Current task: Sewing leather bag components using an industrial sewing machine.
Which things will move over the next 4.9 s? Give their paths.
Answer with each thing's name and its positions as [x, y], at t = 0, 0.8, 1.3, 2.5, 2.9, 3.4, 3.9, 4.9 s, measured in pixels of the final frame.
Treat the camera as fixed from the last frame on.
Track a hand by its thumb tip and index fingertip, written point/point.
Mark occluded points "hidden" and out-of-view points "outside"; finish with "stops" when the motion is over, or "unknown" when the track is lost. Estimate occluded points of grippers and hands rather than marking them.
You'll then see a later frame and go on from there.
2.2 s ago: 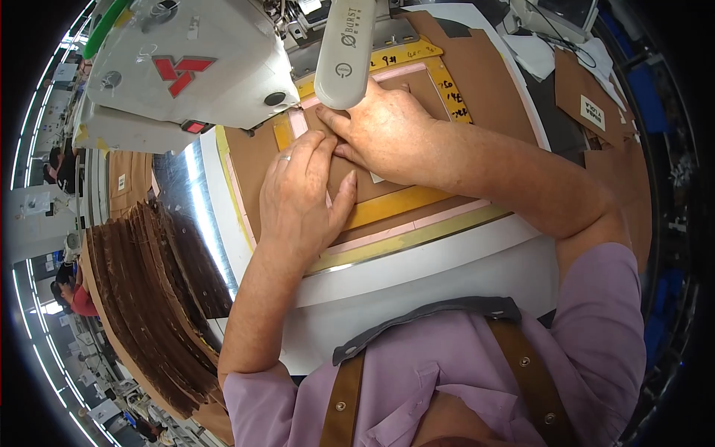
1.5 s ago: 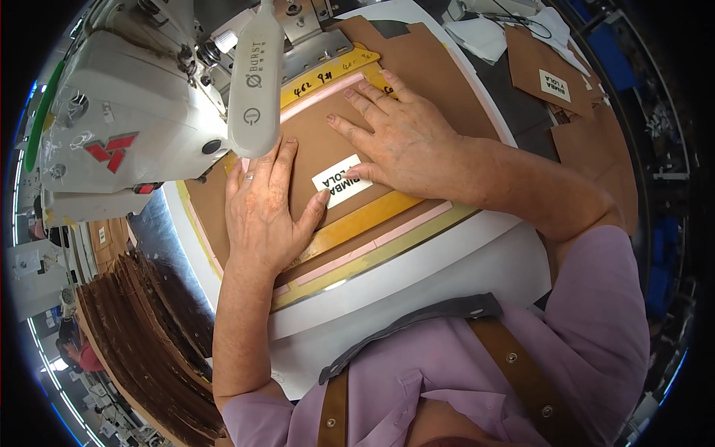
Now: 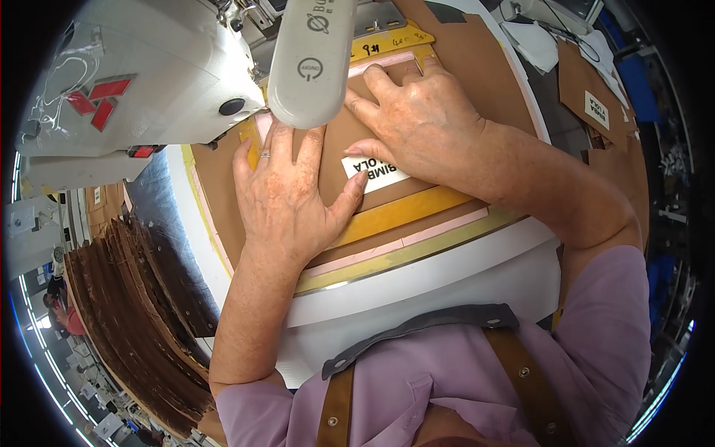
brown bag panel with labeled pocket: [341, 145] [332, 143] [314, 147] [306, 162] [327, 185] [304, 199] [296, 168] [292, 154]
left hand: [355, 176]/[320, 117] [325, 182]/[288, 127] [290, 193]/[253, 137] [259, 187]/[233, 149] [325, 158]/[321, 113] [309, 167]/[306, 118] [312, 173]/[300, 128] [306, 166]/[294, 132]
right hand: [354, 152]/[359, 87] [350, 145]/[354, 91] [341, 144]/[346, 92] [345, 162]/[336, 110] [361, 175]/[347, 134] [367, 226]/[352, 201] [369, 236]/[347, 219] [340, 203]/[329, 183]

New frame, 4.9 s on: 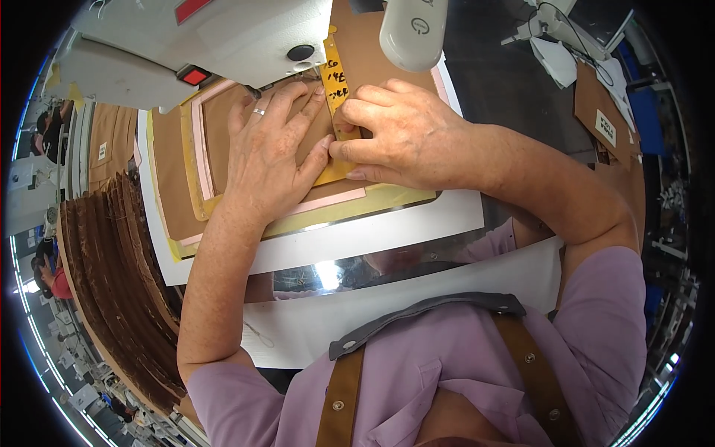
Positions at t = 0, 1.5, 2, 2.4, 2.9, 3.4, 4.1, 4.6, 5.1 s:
brown bag panel with labeled pocket: [313, 123] [283, 83] [303, 56] [363, 34] [416, 36] [656, 287] [616, 254] [648, 258] [648, 258]
left hand: [325, 137]/[317, 103] [196, 135]/[191, 122] [156, 152]/[144, 144] [214, 134]/[194, 124] [231, 143]/[226, 158] [475, 323]/[450, 324] [487, 272]/[489, 258] [300, 206]/[283, 191] [321, 208]/[308, 192]
right hand: [353, 176]/[346, 155] [337, 106]/[326, 80] [368, 54]/[386, 21] [432, 45]/[447, 28] [471, 47]/[468, 43] [668, 147]/[671, 129] [641, 159]/[646, 147] [495, 86]/[497, 57] [557, 70]/[562, 55]

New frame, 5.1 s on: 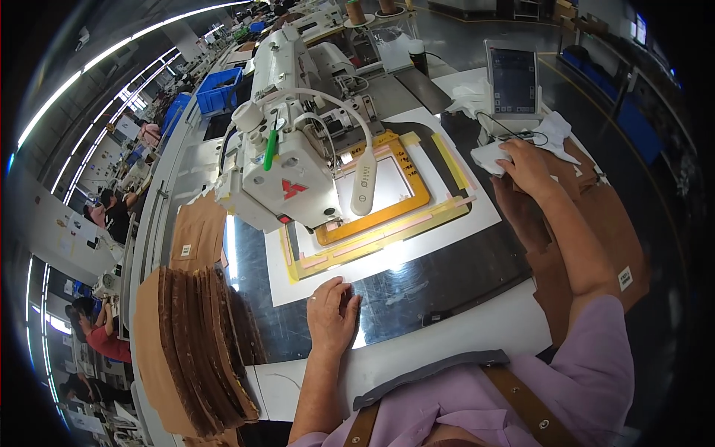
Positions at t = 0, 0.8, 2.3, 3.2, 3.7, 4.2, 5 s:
white fabric strip: hidden [493, 155] [495, 147] [480, 156] [403, 243] [382, 250] [381, 232]
left hand: [356, 299]/[347, 288] [360, 298]/[350, 285] [366, 297]/[355, 284] [372, 298]/[361, 284] [389, 264]/[382, 248] [357, 262]/[345, 248] [386, 286]/[350, 245]
right hand: [501, 162]/[502, 148] [504, 161]/[508, 155] [497, 146]/[499, 143] [476, 145]/[478, 145] [395, 273]/[392, 256] [401, 244]/[407, 238] [417, 244]/[411, 220]

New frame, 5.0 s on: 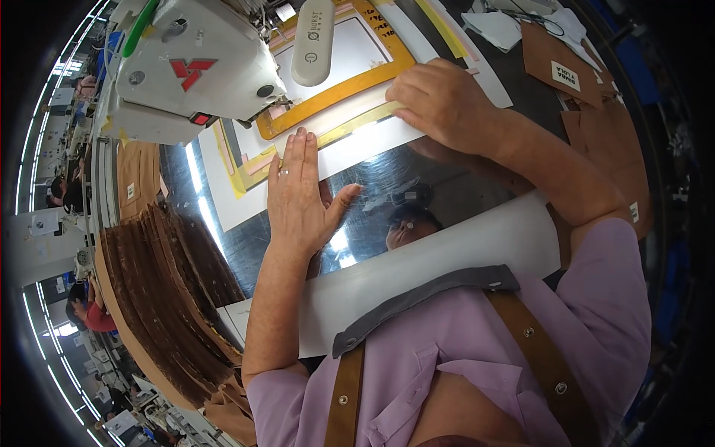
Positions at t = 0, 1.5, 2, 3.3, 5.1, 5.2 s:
plain brown bag panel: [121, 324] [121, 324] [121, 324] [122, 319] [391, 207] [391, 202]
white fabric strip: [349, 114] [352, 112] [351, 109] [332, 114] hidden hidden
left hand: [361, 186]/[308, 136] [348, 159]/[307, 113] [349, 157]/[309, 113] [110, 292]/[109, 293] [267, 161]/[265, 162] [266, 156]/[262, 158]
right hand: [401, 128]/[391, 96] [392, 148]/[391, 84] [390, 146]/[391, 84] [461, 128]/[450, 94] [426, 96]/[426, 90] [424, 88]/[429, 86]

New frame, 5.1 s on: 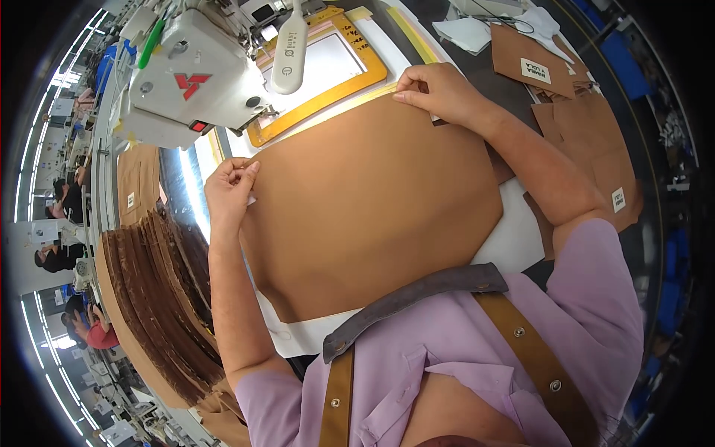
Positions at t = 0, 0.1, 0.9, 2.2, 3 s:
plain brown bag panel: [369, 201] [369, 197] [334, 92] [328, 81] [302, 92]
left hand: [257, 165]/[255, 166] [256, 162]/[253, 163] [227, 117]/[220, 114] [251, 159]/[223, 143] [268, 155]/[231, 139]
right hand: [399, 98]/[399, 93] [397, 91]/[402, 89] outside [403, 45]/[400, 21] [417, 66]/[405, 39]

